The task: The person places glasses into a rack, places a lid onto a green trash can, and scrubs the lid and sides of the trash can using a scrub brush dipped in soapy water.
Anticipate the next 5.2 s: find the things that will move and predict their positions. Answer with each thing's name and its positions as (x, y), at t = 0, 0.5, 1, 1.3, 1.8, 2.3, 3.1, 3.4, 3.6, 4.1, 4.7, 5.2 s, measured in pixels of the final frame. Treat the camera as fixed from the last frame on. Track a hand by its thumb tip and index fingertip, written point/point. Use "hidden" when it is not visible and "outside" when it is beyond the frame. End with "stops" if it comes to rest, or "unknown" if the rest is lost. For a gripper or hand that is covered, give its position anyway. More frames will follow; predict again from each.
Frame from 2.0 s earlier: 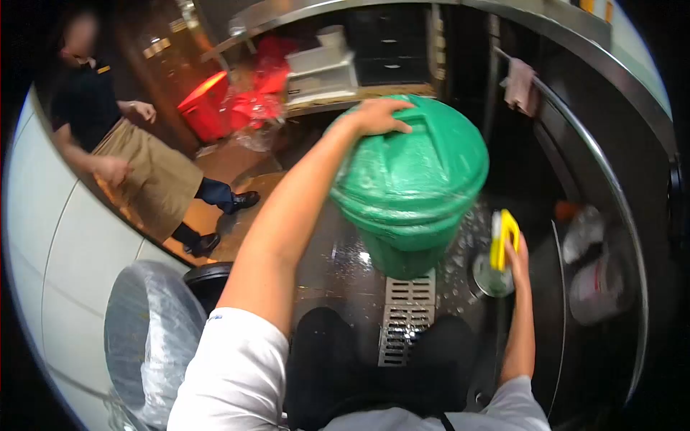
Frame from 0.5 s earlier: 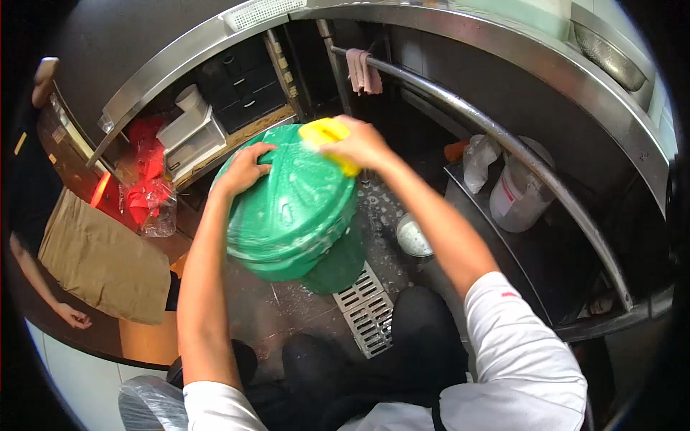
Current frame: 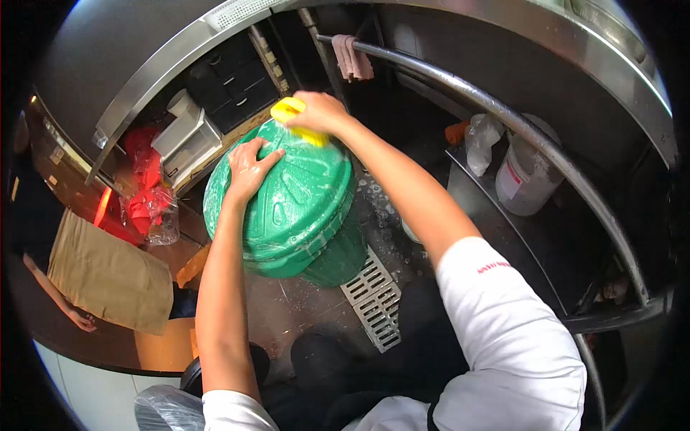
yellow scrub brush: (299, 120) (302, 196) (311, 226) (356, 175) (390, 172) (422, 227) (349, 156) (347, 174) (346, 185) (357, 193) (346, 204) (342, 162)
left hand: (279, 155)/(266, 144) (274, 147)/(264, 148) (274, 145)/(262, 149) (278, 145)/(265, 144) (270, 150)/(262, 149) (257, 143)/(242, 139) (250, 151)/(234, 140) (245, 165)/(244, 138) (242, 168)/(244, 138) (236, 168)/(226, 151) (275, 144)/(260, 140) (271, 149)/(251, 154)
right hand: (287, 126)/(296, 107) (301, 215)/(312, 185) (304, 237)/(323, 216) (355, 177)/(365, 173) (383, 173)/(395, 161) (422, 226)/(429, 218) (340, 159)/(353, 153) (339, 180)/(352, 163) (338, 189)/(351, 174) (354, 194)/(356, 182) (341, 218)/(347, 189) (335, 163)/(343, 154)

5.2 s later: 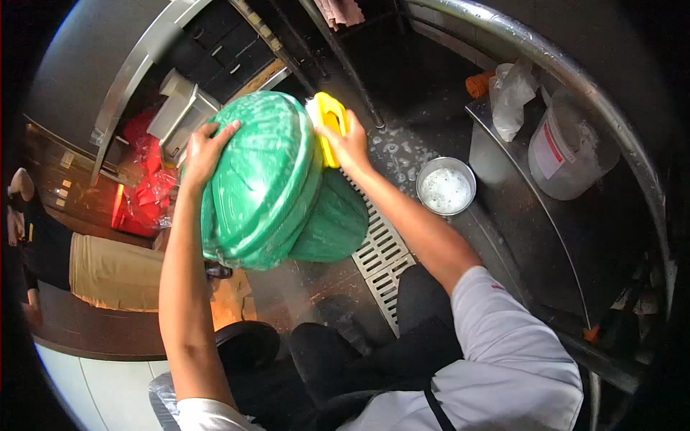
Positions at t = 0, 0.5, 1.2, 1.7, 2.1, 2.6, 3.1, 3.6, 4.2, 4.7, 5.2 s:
green trash can with lid: (275, 181) (281, 185) (285, 191) (278, 172) (282, 173) (271, 180) (269, 179) (261, 175) (260, 167) (254, 166) (265, 165)
yellow scrub brush: (329, 127) (349, 160) (439, 182) (357, 158) (359, 183) (345, 189) (351, 204) (353, 205) (333, 187) (317, 183) (423, 167)
left hand: (236, 126)/(222, 132) (237, 133)/(218, 156) (221, 164)/(220, 151) (219, 127)/(215, 121) (217, 139)/(207, 122) (209, 150)/(204, 123) (209, 147)/(209, 121) (201, 148)/(195, 138) (209, 138)/(200, 136) (210, 145)/(199, 143) (213, 139)/(195, 140)
right hand: (318, 130)/(331, 118) (339, 162)/(351, 138) (445, 186)/(445, 175) (348, 161)/(356, 134) (356, 168)/(352, 169) (342, 176)/(342, 176) (348, 191)/(347, 189) (349, 191)/(349, 192) (329, 174)/(329, 173) (313, 173)/(316, 171) (419, 172)/(431, 162)

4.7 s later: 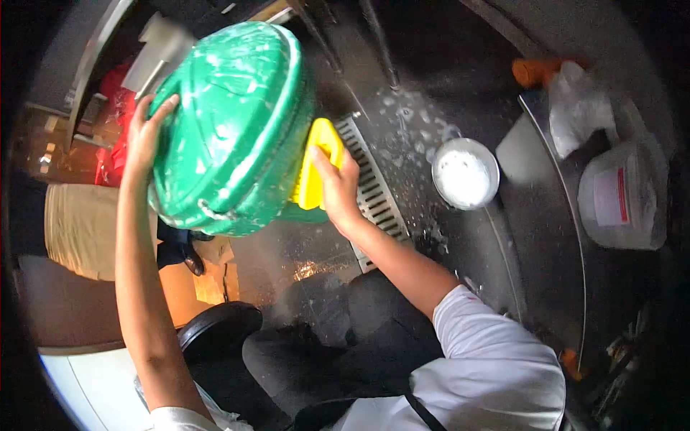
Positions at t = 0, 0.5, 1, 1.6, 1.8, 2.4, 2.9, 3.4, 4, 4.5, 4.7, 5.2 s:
green trash can with lid: (235, 131) (250, 130) (255, 133) (266, 141) (262, 145) (256, 151) (254, 151) (258, 154) (250, 156) (241, 162) (253, 158) (264, 146)
yellow scrub brush: (319, 163) (448, 150) (454, 160) (370, 182) (364, 177) (366, 197) (362, 207) (457, 167) (376, 198) (374, 200) (355, 171) (357, 164)
left hand: (175, 106)/(166, 102) (180, 98)/(162, 97) (191, 93)/(160, 88) (192, 90)/(193, 73) (190, 89)/(194, 77) (185, 98)/(181, 93) (183, 94)/(174, 91) (183, 99)/(168, 87) (184, 111)/(174, 97) (194, 110)/(186, 102) (186, 96)/(189, 97) (188, 89)/(194, 98)
right hand: (315, 150)/(318, 145) (442, 155)/(457, 145) (451, 173)/(460, 153) (364, 172)/(374, 160) (359, 170)/(372, 157) (362, 187)/(370, 178) (353, 192)/(364, 183) (460, 174)/(465, 164) (371, 185)/(373, 182) (363, 186)/(362, 175) (357, 163)/(371, 133) (353, 157)/(367, 131)

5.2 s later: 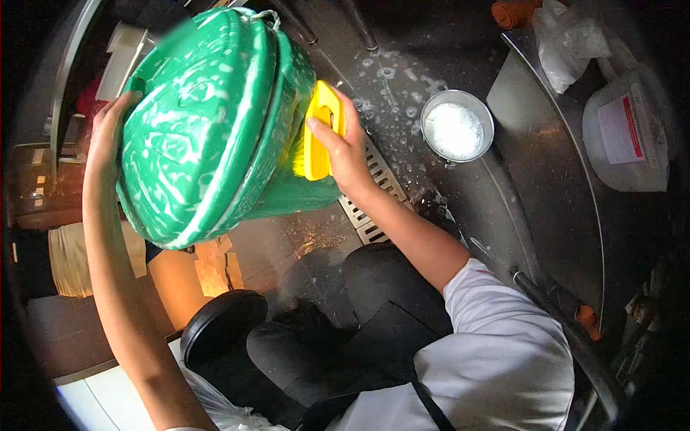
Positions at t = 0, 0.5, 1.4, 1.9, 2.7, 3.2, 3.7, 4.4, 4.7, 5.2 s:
green trash can with lid: (221, 129) (227, 132) (213, 137) (208, 145) (209, 145) (211, 142) (220, 136) (210, 120) (213, 127) (218, 131)
yellow scrub brush: (320, 129) (402, 120) (335, 142) (348, 151) (301, 121) (304, 138) (441, 109) (311, 136) (315, 92) (359, 159)
left hand: (132, 93)/(143, 99) (124, 100)/(130, 97) (136, 130)/(124, 94) (130, 138)/(117, 106) (125, 129)/(120, 109) (122, 127)/(117, 111) (127, 114)/(115, 100) (134, 93)/(129, 85) (134, 96)/(134, 83) (127, 99)/(132, 92)
right hand: (313, 123)/(328, 91) (393, 120)/(408, 99) (327, 135)/(341, 110) (339, 145)/(349, 128) (296, 107)/(307, 86) (296, 132)/(314, 99) (437, 122)/(450, 102) (310, 129)/(328, 103) (309, 83)/(321, 70) (351, 148)/(360, 139)

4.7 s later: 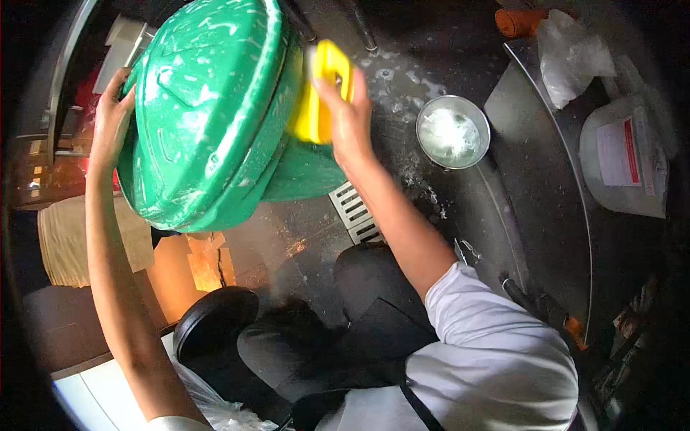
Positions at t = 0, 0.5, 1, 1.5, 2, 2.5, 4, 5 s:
green trash can with lid: (218, 121) (222, 125) (212, 117) (219, 106) (212, 105) (226, 110) (219, 114) (224, 119)
yellow scrub brush: (322, 92) (356, 158) (336, 142) (347, 143) (300, 124) (351, 140) (435, 121) (356, 146)
left hand: (141, 85)/(140, 72) (133, 88)/(138, 81) (140, 75)/(126, 75) (151, 60)/(125, 71) (151, 55)/(142, 51) (152, 59)/(141, 56) (150, 65)/(152, 70) (148, 64)/(154, 63)
right hand: (318, 82)/(329, 70) (349, 147)/(358, 139) (331, 127)/(339, 114) (339, 137)/(345, 123) (291, 140)/(303, 100) (345, 133)/(354, 123) (423, 120)/(433, 106) (352, 131)/(355, 127)

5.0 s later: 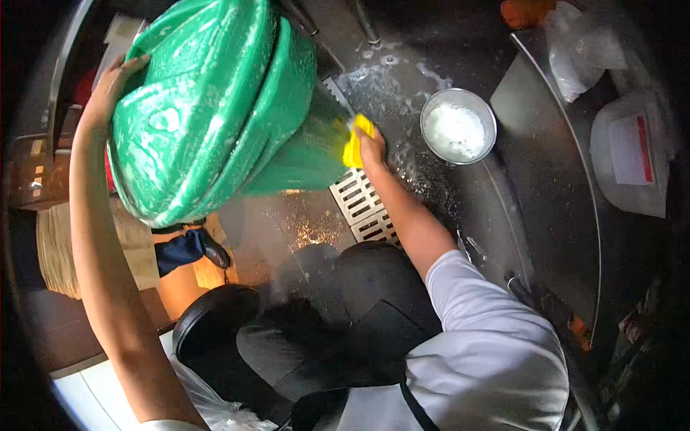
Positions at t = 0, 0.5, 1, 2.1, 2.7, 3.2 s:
green trash can with lid: (221, 113) (213, 115) (203, 117) (215, 116) (203, 121) (206, 118)
yellow scrub brush: (359, 141) (348, 146) (342, 155) (345, 125) (340, 142) (283, 166)
left hand: (142, 58)/(149, 59) (135, 71)/(140, 82) (115, 88)/(128, 87) (135, 97)/(128, 72) (132, 107)/(121, 82) (124, 104)/(118, 82)
right hand: (354, 126)/(357, 122) (342, 134)/(348, 130) (331, 139)/(339, 134) (332, 116)/(342, 103) (332, 132)/(341, 120) (274, 161)/(300, 103)

